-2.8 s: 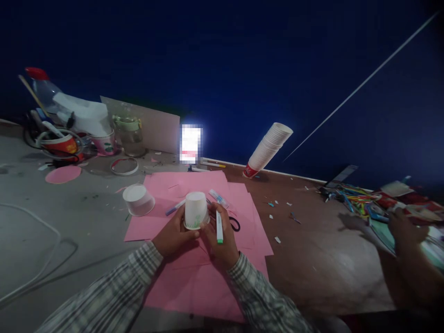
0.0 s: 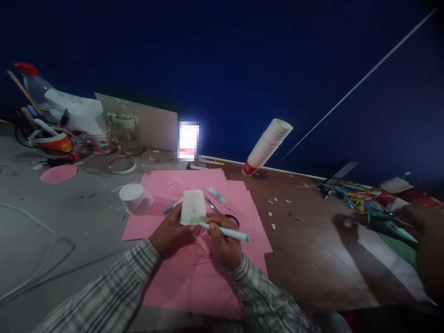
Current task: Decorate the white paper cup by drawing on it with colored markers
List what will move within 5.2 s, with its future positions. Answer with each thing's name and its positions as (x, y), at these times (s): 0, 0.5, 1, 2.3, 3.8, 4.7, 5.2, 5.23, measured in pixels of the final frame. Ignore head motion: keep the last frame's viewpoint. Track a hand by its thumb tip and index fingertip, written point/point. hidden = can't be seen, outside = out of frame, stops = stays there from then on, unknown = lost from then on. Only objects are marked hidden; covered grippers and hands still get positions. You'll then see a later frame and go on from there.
right hand: (210, 222)/(202, 226) (212, 220)/(204, 225) (214, 221)/(205, 225) (219, 217)/(211, 220) (218, 212)/(216, 203) (206, 221)/(207, 206) (217, 218)/(216, 204) (220, 217)/(218, 203)

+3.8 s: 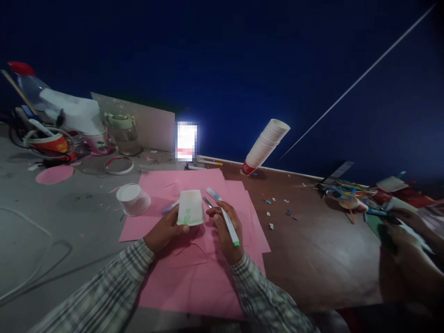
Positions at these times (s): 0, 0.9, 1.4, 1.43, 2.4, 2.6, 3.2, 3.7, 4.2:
white marker with green end: (230, 227) (219, 232) (226, 230) (229, 230) (224, 226) (222, 226) (227, 223) stops
right hand: (216, 212)/(214, 203) (204, 221)/(204, 206) (215, 218)/(214, 204) (218, 217)/(216, 203) (210, 220)/(204, 223) (209, 220)/(204, 224) (216, 215)/(209, 217) (216, 215)/(210, 214) (216, 216)/(209, 213)

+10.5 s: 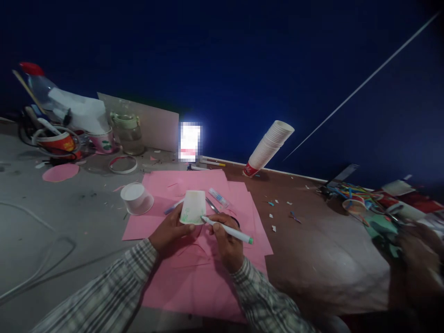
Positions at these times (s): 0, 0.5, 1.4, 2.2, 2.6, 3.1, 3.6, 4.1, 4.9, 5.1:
white marker with green end: (228, 229) (230, 229) (226, 229) (232, 226) (230, 226) (231, 227) (229, 229) (234, 224) (235, 224) (232, 230)
right hand: (214, 221)/(206, 220) (216, 221)/(208, 221) (212, 221)/(205, 219) (219, 218)/(212, 220) (217, 218)/(211, 218) (218, 219)/(211, 219) (215, 222)/(209, 224) (223, 209)/(218, 204) (224, 215)/(219, 202) (224, 219)/(211, 215)

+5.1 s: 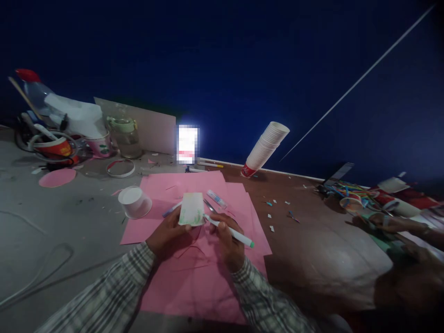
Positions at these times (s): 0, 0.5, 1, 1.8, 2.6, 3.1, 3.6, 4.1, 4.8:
white marker with green end: (230, 231) (229, 232) (229, 233) (231, 221) (224, 230) (220, 236) (221, 237) (226, 232) (224, 233)
right hand: (222, 221)/(209, 217) (218, 220)/(206, 220) (217, 223)/(204, 222) (224, 209)/(218, 202) (211, 221)/(211, 206) (207, 227)/(202, 212) (209, 226)/(204, 212) (216, 224)/(210, 219) (213, 224)/(207, 222)

